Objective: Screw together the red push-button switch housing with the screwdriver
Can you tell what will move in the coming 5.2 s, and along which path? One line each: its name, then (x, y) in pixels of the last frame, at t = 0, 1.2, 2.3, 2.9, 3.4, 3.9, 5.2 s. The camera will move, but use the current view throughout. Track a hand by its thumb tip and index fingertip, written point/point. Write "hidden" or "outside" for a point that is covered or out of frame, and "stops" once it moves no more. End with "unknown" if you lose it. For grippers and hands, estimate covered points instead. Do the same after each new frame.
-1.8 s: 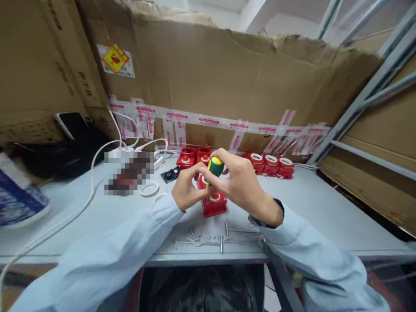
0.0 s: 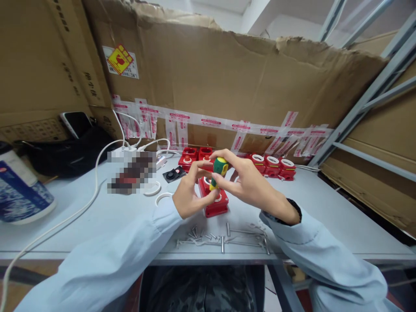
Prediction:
green and yellow screwdriver: (217, 173) (218, 173) (217, 172) (215, 172) (215, 173) (249, 165) (267, 166)
red push-button switch housing: (215, 198) (215, 200) (215, 199) (215, 199) (216, 199) (212, 192) (199, 190)
metal pin with chain: (238, 231) (238, 231) (238, 231) (238, 231) (238, 231) (238, 231) (247, 230)
left hand: (217, 190)/(212, 166) (217, 187)/(209, 183) (217, 188)/(212, 184) (216, 190)/(218, 181) (214, 207)/(216, 180) (202, 201)/(215, 175) (235, 229)/(233, 226)
right hand: (215, 176)/(209, 161) (208, 172)/(212, 161) (205, 170)/(214, 165) (205, 170)/(211, 166) (207, 162)/(216, 164) (248, 147)/(256, 151) (256, 158)/(260, 161)

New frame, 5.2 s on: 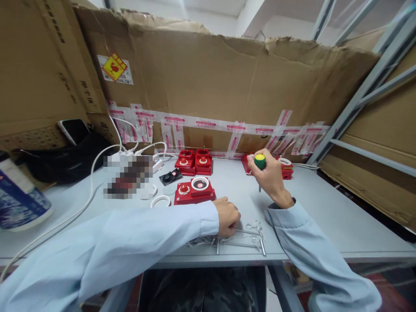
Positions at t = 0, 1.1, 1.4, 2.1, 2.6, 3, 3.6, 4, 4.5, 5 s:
green and yellow screwdriver: (260, 166) (258, 168) (233, 179) (226, 186) (237, 182) (237, 185) (234, 185) (235, 184) (236, 179) (254, 179)
red push-button switch housing: (194, 192) (194, 192) (194, 192) (197, 198) (199, 191) (202, 187) (203, 186) (203, 186) (202, 182) (198, 197)
metal pin with chain: (243, 231) (230, 196) (236, 212) (227, 213) stops
left hand: (231, 230)/(229, 227) (222, 192)/(223, 192) (226, 209)/(224, 207) (210, 190)/(211, 177) (197, 201)/(208, 172) (198, 198)/(207, 174) (200, 198)/(206, 172) (200, 198)/(206, 171) (199, 196)/(204, 169) (196, 205)/(207, 181)
right hand: (249, 157)/(254, 160) (249, 172)/(247, 172) (227, 184)/(225, 182) (226, 190)/(222, 190) (225, 189)/(224, 190) (224, 197)/(223, 195) (221, 198)/(221, 196) (221, 196)/(221, 194) (221, 186)/(227, 184) (253, 160)/(254, 167)

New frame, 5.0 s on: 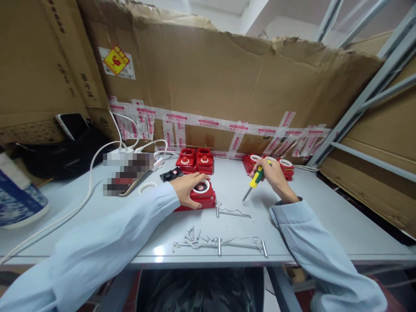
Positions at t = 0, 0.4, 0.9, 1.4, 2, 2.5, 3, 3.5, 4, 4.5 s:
green and yellow screwdriver: (256, 179) (253, 177) (252, 188) (242, 196) stops
red push-button switch housing: (199, 196) (205, 199) stops
left hand: (198, 205)/(208, 180) (207, 206)/(221, 197) (208, 208)/(215, 202) stops
right hand: (256, 160)/(256, 167) (249, 165)/(254, 169) (253, 194)/(250, 190) (244, 201)/(240, 197) (243, 202)/(239, 198) (243, 201)/(239, 197) (243, 200)/(240, 198) (242, 200)/(240, 196) (243, 205)/(242, 194) (242, 199)/(240, 197)

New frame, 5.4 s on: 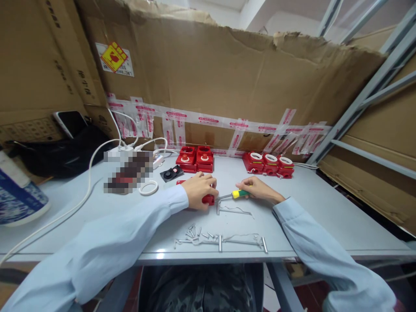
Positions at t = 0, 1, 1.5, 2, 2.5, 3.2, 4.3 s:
green and yellow screwdriver: (239, 194) (240, 196) (240, 197) (239, 197) (239, 197) (238, 196) (250, 202)
red push-button switch housing: (205, 198) (205, 198) (205, 198) (205, 198) (206, 198) (205, 198) (198, 194)
left hand: (207, 206)/(213, 200) (207, 206)/(213, 200) (207, 206)/(213, 200) (207, 206)/(213, 200) (207, 206)/(212, 199) (207, 206)/(212, 200) (199, 204)/(211, 172)
right hand: (236, 187)/(242, 194) (238, 201)/(239, 193) (241, 206)/(238, 198) (238, 203)/(239, 198) (237, 200)/(234, 197) (235, 199)/(234, 201) (252, 214)/(252, 207)

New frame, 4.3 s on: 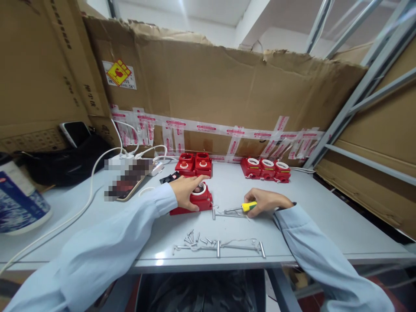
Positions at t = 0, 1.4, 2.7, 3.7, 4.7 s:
green and yellow screwdriver: (248, 207) (261, 181) (244, 198) (242, 195) (309, 191)
red push-button switch housing: (196, 200) (222, 210) (220, 205) (222, 205) (292, 196)
left hand: (198, 209)/(209, 178) (230, 221)/(239, 188) (203, 221)/(213, 193) (205, 221)/(214, 190) (203, 217)/(209, 193)
right hand: (250, 219)/(249, 212) (254, 188)/(259, 188) (242, 213)/(237, 203) (235, 214)/(233, 195) (297, 197)/(308, 196)

